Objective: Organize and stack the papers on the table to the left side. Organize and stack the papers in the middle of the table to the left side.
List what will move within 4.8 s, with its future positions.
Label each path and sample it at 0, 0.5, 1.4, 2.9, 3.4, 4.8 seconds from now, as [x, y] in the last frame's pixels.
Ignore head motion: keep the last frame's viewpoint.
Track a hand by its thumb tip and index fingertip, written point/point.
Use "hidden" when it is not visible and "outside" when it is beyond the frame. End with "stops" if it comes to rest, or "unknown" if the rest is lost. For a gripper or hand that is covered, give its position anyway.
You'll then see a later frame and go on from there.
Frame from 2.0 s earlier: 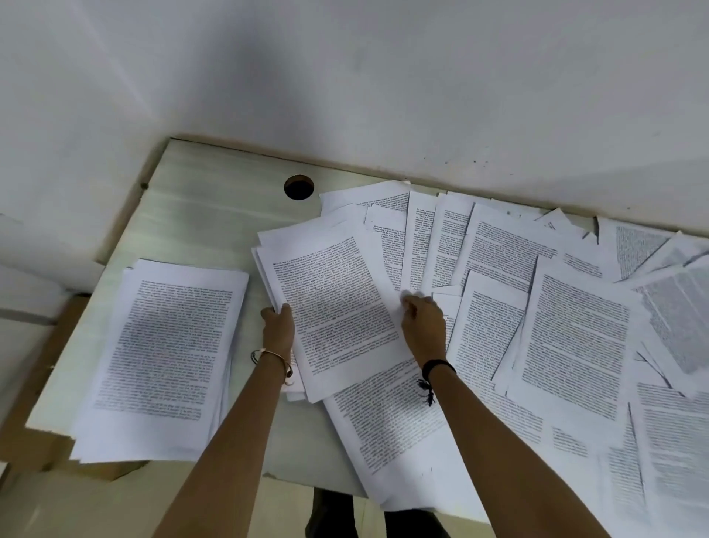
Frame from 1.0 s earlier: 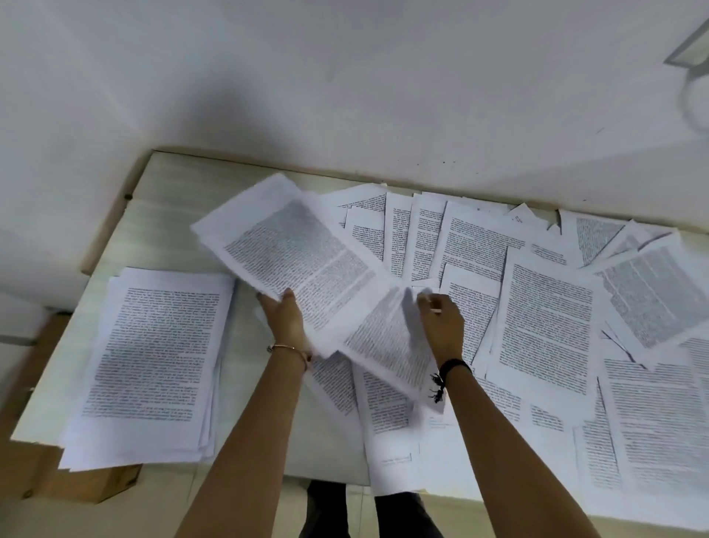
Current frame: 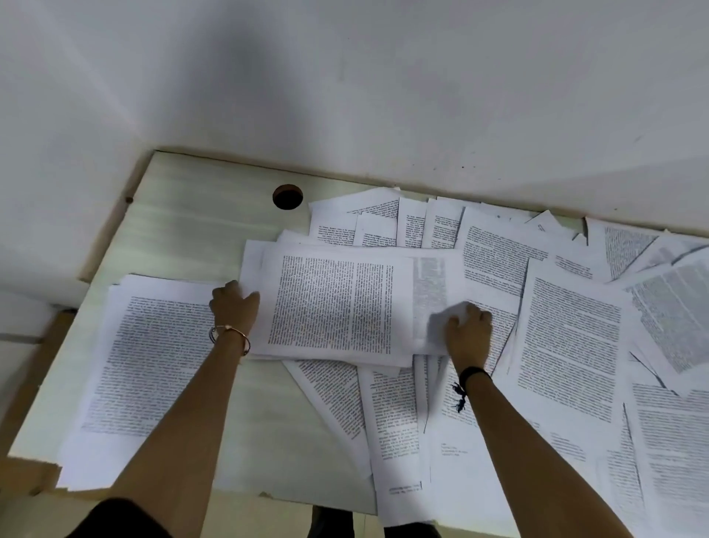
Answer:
bunch of printed papers: [332, 303] [336, 301] [334, 305] [350, 365] [343, 326] [204, 358]
left hand: [256, 296]/[237, 293] [270, 293]/[256, 288] [308, 337]/[295, 334] [291, 287]/[264, 275] [293, 328]/[295, 318] [140, 384]/[121, 363]
right hand: [455, 320]/[468, 308] [404, 308]/[414, 309] [402, 328]/[409, 320] [378, 294]/[377, 273] [387, 309]/[384, 310] [253, 362]/[249, 359]

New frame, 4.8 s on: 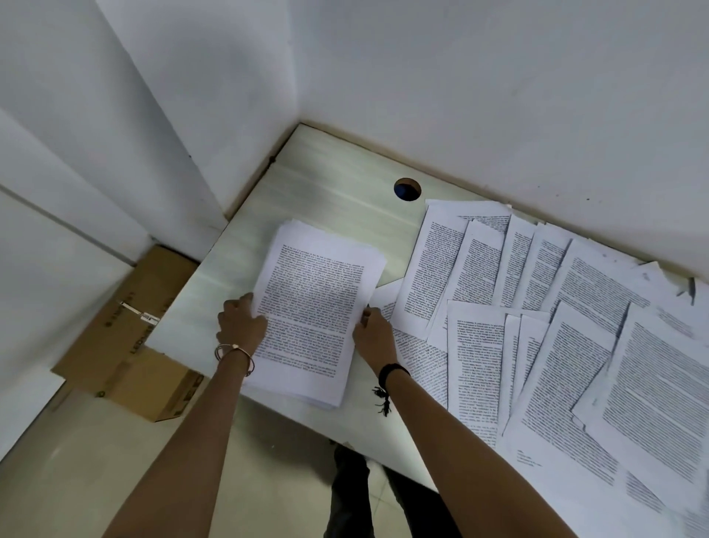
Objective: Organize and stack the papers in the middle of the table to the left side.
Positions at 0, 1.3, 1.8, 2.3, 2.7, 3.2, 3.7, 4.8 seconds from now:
bunch of printed papers: [312, 311] [288, 301] stops
bunch of printed papers: [659, 399] [659, 399] [655, 396] [568, 373] [548, 392] [558, 398] [534, 331] [595, 324]
left hand: [263, 316]/[248, 295] [492, 353]/[464, 338] [562, 377]/[554, 362] [565, 373]/[543, 354] [533, 390]/[505, 361] [541, 380]/[541, 367] [509, 325]/[487, 300] [563, 296]/[536, 312]
right hand: [363, 324]/[359, 321] [585, 396]/[623, 397] [663, 441]/outside [612, 421]/[640, 410] [600, 415]/[639, 404] [646, 414]/[655, 426] [629, 351]/[618, 364] [640, 363]/[637, 361]

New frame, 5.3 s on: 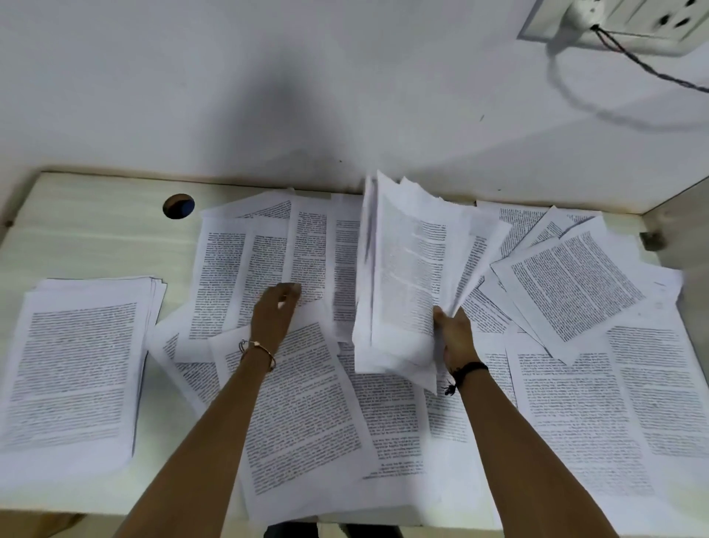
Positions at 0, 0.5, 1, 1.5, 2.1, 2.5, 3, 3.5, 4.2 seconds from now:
bunch of printed papers: [412, 277] [304, 361] [294, 349] [282, 335] [186, 362] [168, 373] [174, 381] [167, 388] [163, 394]
printed paper sheet: [297, 408] [297, 408] [297, 408] [297, 408] [282, 434] [288, 353] [292, 299] [236, 283] hidden
left hand: [300, 288]/[300, 288] [269, 362]/[266, 353] [229, 336]/[236, 334] [262, 315]/[251, 306] [153, 375]/[150, 358] [136, 381]/[135, 369] [145, 393]/[147, 379] [130, 375]/[137, 378] [137, 379]/[144, 371]
right hand: [434, 309]/[433, 302] [378, 332]/[378, 324] [369, 329]/[363, 303] [327, 319]/[335, 292] [310, 372]/[339, 349] [344, 323]/[339, 316] [333, 286]/[354, 282] [293, 272]/[291, 277] [236, 344]/[229, 314]

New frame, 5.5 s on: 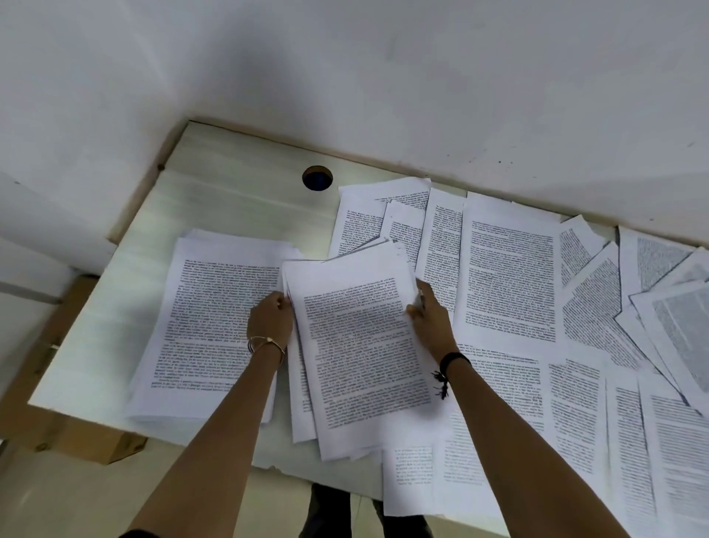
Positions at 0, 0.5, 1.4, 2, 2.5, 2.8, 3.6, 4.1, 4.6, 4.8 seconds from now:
bunch of printed papers: [363, 349] [355, 339] [367, 313] [373, 316] [405, 313] [429, 349] [411, 324] [365, 311] [312, 313] [246, 322]
left hand: [282, 298]/[286, 309] [283, 292]/[284, 296] [293, 346]/[299, 350] [313, 354]/[329, 372] [411, 384]/[412, 384] [340, 328]/[336, 328] [325, 303]/[340, 306] [343, 347]/[319, 328] [262, 357]/[246, 319] [178, 356]/[172, 330]
right hand: [413, 309]/[414, 282] [398, 295]/[413, 281] [435, 333]/[434, 325] [437, 361]/[444, 342] [431, 359]/[440, 344] [485, 386]/[472, 374] [471, 357]/[479, 361] [427, 341]/[431, 337] [365, 321]/[367, 309] [304, 327]/[305, 315]

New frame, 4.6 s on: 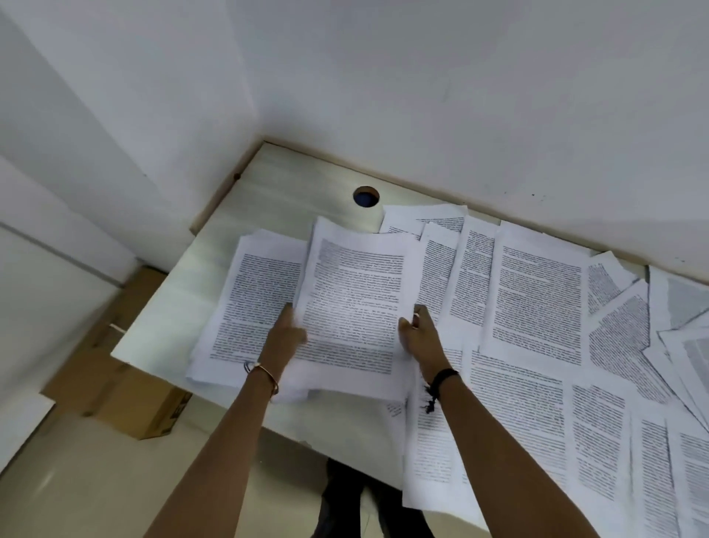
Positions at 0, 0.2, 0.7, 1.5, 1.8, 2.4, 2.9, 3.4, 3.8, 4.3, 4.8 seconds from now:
bunch of printed papers: [354, 308] [297, 309] [275, 314] [263, 308] stops
bunch of printed papers: [537, 304] [537, 304] [537, 304] [537, 304] [537, 304] [497, 303] [467, 286] [428, 289] [424, 283] [408, 239] [403, 264]
left hand: [309, 338]/[297, 306] [241, 327]/[238, 307] [225, 324]/[214, 306] [295, 305]/[289, 287] [374, 296]/[381, 287] [450, 287]/[436, 277] [451, 276]/[439, 272] [409, 277]/[383, 265] [423, 266]/[398, 259] [394, 233]/[385, 223] [380, 246]/[373, 235]
right hand: [401, 320]/[404, 310] [346, 320]/[348, 309] [327, 322]/[328, 307] [391, 325]/[394, 309] [461, 321]/[470, 308] [519, 326]/[555, 311] [497, 300]/[513, 292] [469, 292]/[490, 281] [464, 282]/[482, 265] [462, 271]/[466, 263] [457, 282]/[457, 275]

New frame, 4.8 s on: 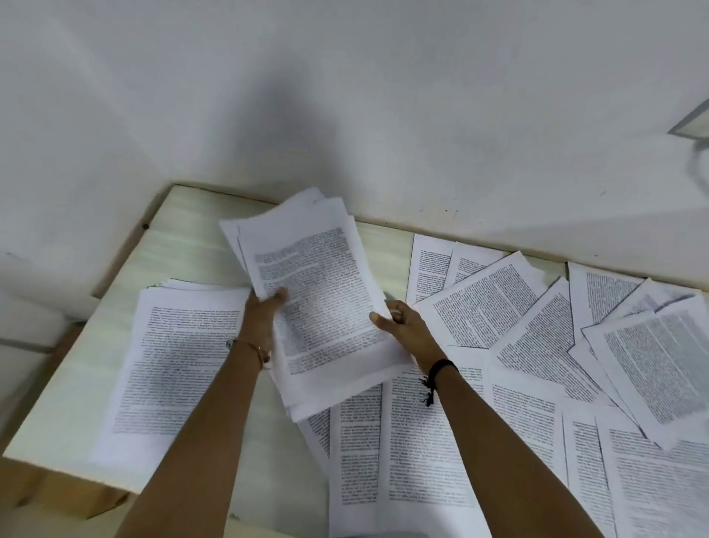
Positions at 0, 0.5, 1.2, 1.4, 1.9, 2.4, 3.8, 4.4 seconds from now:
bunch of printed papers: [319, 302] [321, 371] [319, 371] [323, 374] [300, 410] [274, 448] [312, 413] [346, 392]
few printed sheets: [432, 438] [432, 438] [432, 438] [432, 438] [425, 440] [364, 435] [387, 370] [462, 328]
left hand: [287, 291]/[283, 277] [285, 353]/[279, 345] [266, 368]/[268, 367] [285, 375]/[278, 370] [258, 425]/[253, 392] [229, 481]/[210, 461] [274, 428]/[264, 393] [306, 394]/[300, 357]
right hand: [370, 317]/[373, 307] [375, 351]/[367, 351] [398, 402]/[387, 407] [384, 412]/[372, 405] [444, 427]/[491, 427] [389, 435]/[413, 413] [426, 364]/[429, 355] [479, 353]/[480, 359]

